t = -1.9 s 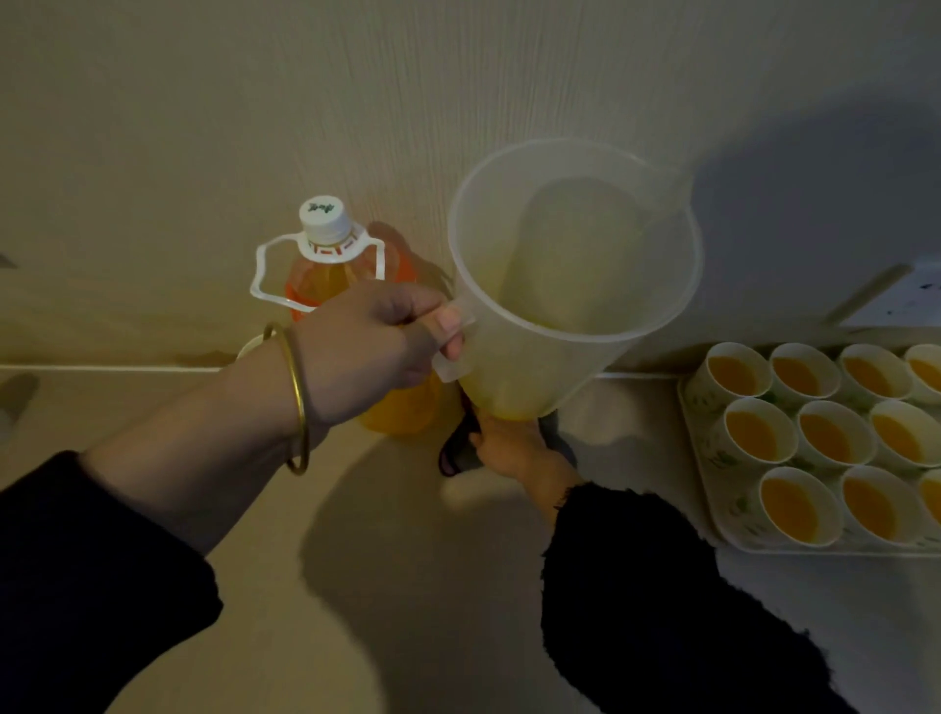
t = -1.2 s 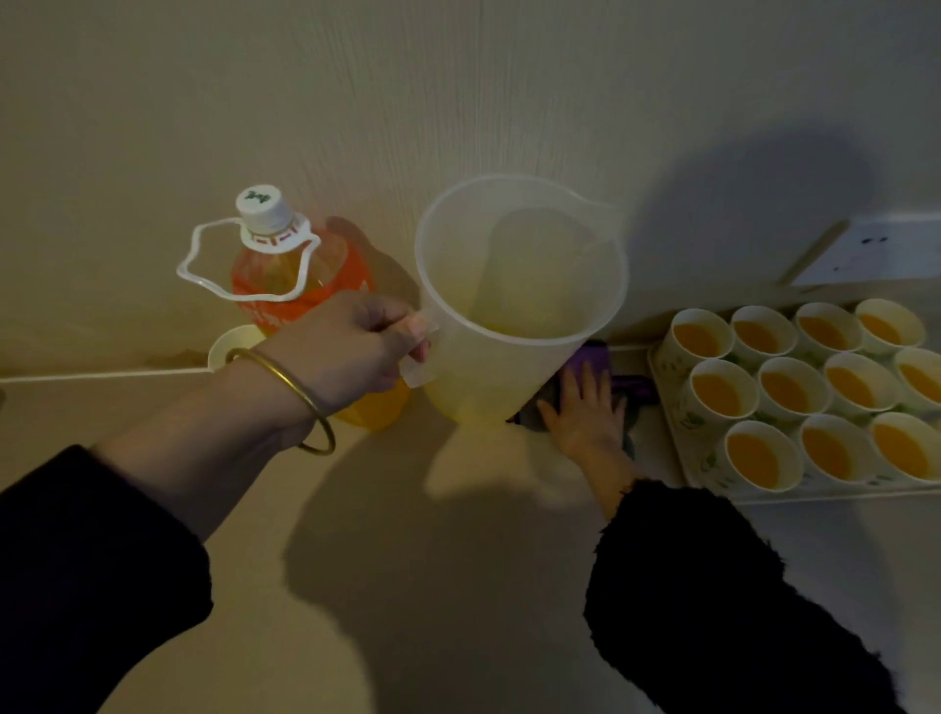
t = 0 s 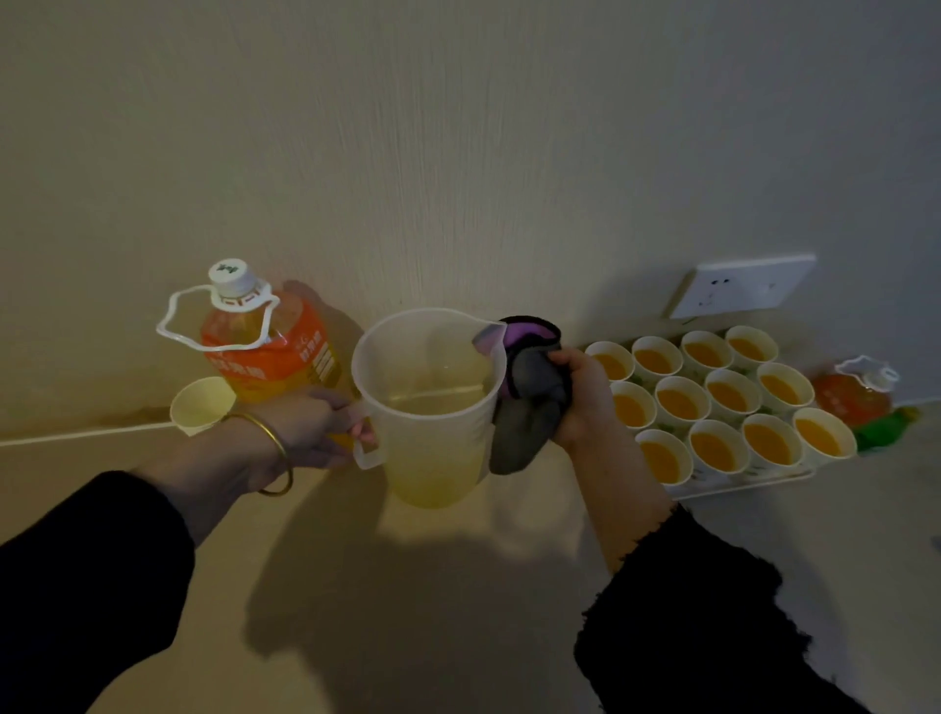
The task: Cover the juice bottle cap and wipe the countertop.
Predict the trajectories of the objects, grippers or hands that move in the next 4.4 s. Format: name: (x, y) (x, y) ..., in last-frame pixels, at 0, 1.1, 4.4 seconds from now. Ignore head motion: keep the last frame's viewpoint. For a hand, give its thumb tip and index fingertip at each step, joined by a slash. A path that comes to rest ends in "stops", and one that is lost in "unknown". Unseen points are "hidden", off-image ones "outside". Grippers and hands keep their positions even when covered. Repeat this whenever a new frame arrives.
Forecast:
translucent plastic measuring pitcher: (429, 408) (446, 373) (453, 376)
purple and grey cleaning cloth: (525, 392) (525, 469) (384, 478)
large orange juice bottle with white cap: (275, 355) (275, 355) (215, 380)
left hand: (365, 411)/(373, 434) (382, 372)/(379, 365) (213, 409)/(205, 308)
right hand: (542, 361)/(522, 356) (494, 489)/(492, 446) (366, 515)/(355, 475)

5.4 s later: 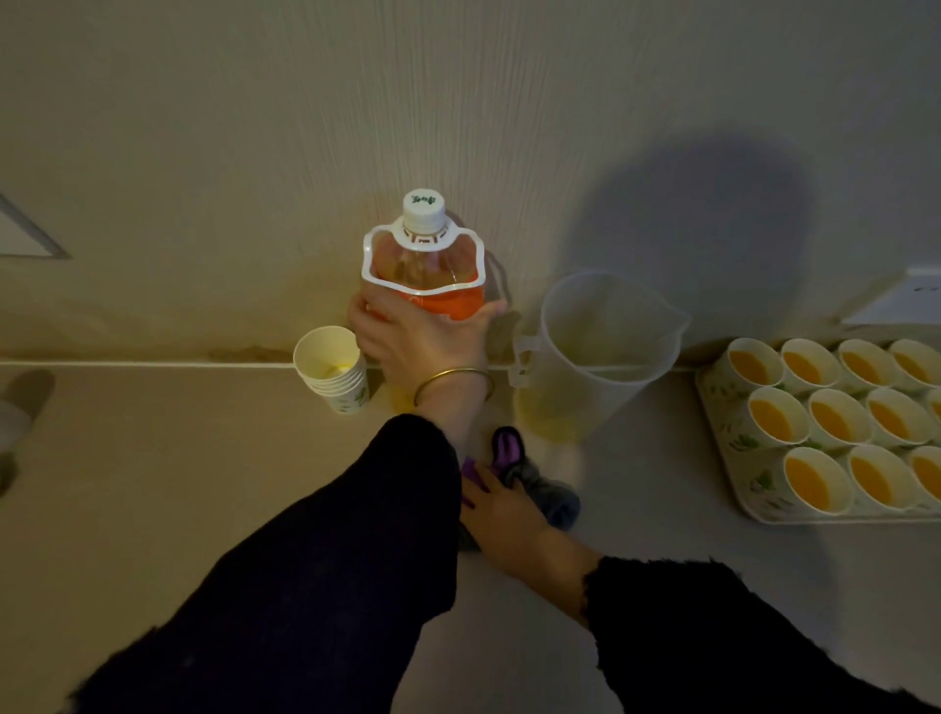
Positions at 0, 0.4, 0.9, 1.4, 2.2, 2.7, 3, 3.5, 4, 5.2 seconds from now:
purple and grey cleaning cloth: (515, 483) (483, 487) (412, 479) (382, 444) (314, 420) (338, 439) (389, 467) (454, 466) (386, 482) (315, 567)
large orange juice bottle with white cap: (426, 299) (425, 318) stops
stack of white paper cups: (332, 368) (332, 368) (331, 361) (283, 332) (226, 319) (286, 357) (317, 365) (330, 359) stops
left hand: (506, 301)/(366, 277) (427, 373)/(317, 326) (374, 391)/(304, 328) (317, 353)/(268, 298) (260, 350)/(205, 279) (312, 384)/(268, 322) (341, 391)/(298, 332) (364, 390)/(301, 324) (293, 419)/(256, 381) (263, 587)/(291, 587)
right hand: (468, 525)/(442, 485) (473, 534)/(431, 489) (389, 524)/(367, 479) (353, 454)/(353, 420) (279, 431)/(279, 390) (306, 462)/(286, 424) (394, 502)/(364, 465) (445, 496)/(425, 440) (371, 507)/(344, 471) (315, 631)/(285, 585)

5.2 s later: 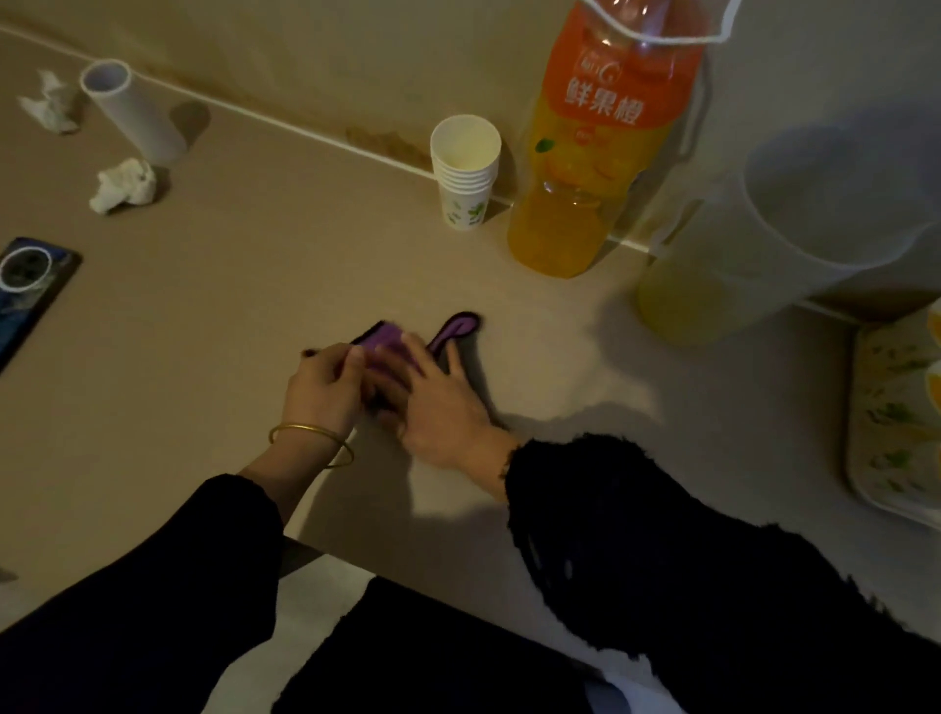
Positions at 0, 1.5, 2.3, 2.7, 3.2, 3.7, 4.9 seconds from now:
purple and grey cleaning cloth: (397, 358) (782, 477) (624, 503) (498, 449) (633, 410) (442, 367) (598, 516)
left hand: (355, 346)/(376, 359) (517, 370)/(529, 388) (511, 351)/(531, 374) (454, 345)/(473, 360) (404, 326)/(412, 329) (403, 308)/(411, 311) (471, 363)/(479, 367)
right hand: (383, 409)/(367, 363) (745, 455)/(777, 435) (557, 497)/(567, 494) (439, 471)/(458, 454) (588, 384)/(630, 376) (387, 411)/(405, 370) (548, 550)/(568, 509)

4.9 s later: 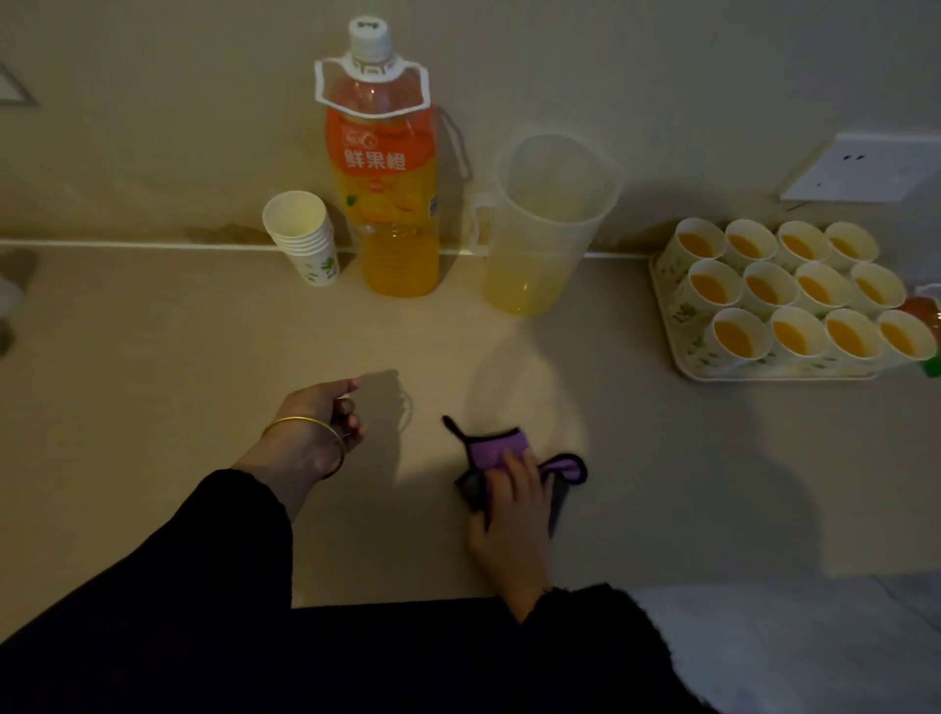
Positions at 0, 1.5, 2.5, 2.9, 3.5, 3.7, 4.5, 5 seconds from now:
purple and grey cleaning cloth: (509, 471) (412, 230) (362, 233) (338, 276) (357, 279) (378, 297) (343, 317) (354, 394)
left hand: (356, 387)/(361, 387) (369, 208)/(399, 228) (293, 44)/(343, 153) (314, 234)/(382, 210) (313, 232)/(322, 254) (285, 239)/(285, 241) (232, 285)/(244, 275) (260, 436)/(262, 426)
right hand: (479, 515)/(486, 477) (484, 114)/(370, 130) (405, 29)/(383, 2) (395, 91)/(402, 229) (453, 187)/(442, 207) (452, 210)/(477, 221) (430, 258)/(428, 261) (454, 436)/(448, 426)

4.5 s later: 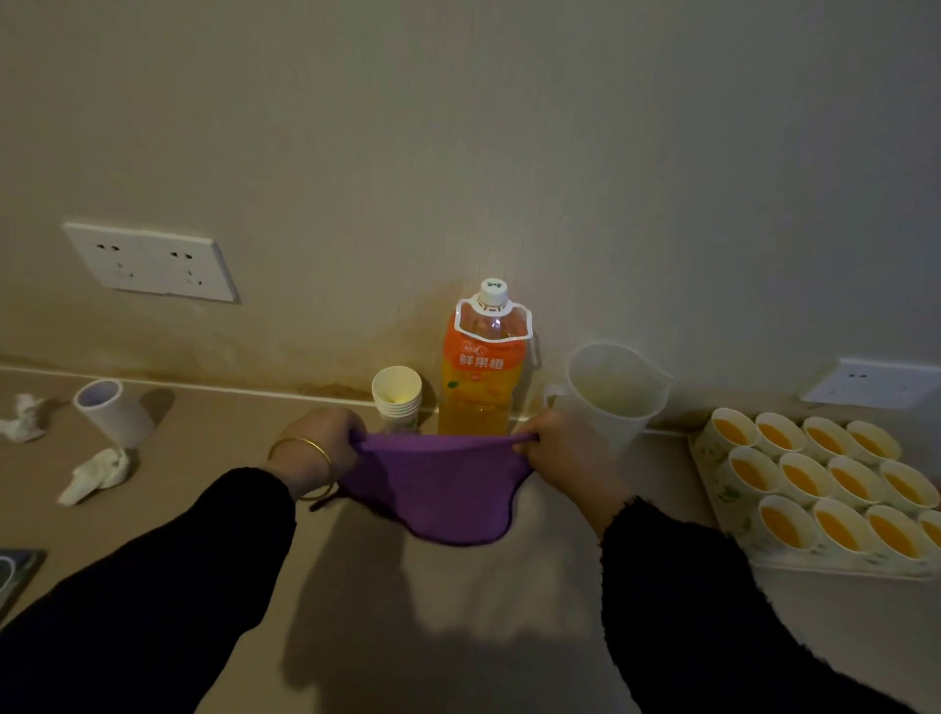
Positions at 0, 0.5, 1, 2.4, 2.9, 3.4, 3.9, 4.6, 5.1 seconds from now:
purple and grey cleaning cloth: (440, 481) (430, 552) (436, 522) (380, 517) (384, 508) (411, 504) (366, 471) (332, 416) (332, 424)
left hand: (356, 447)/(363, 438) (342, 587)/(349, 577) (376, 525)/(385, 502) unknown
right hand: (518, 439)/(513, 439) (520, 606)/(511, 594) (503, 513)/(525, 498) (417, 484)/(419, 499) (397, 495)/(387, 484) (413, 466)/(397, 452) (371, 436)/(372, 443) (347, 426)/(357, 415) (375, 478)/(369, 470)

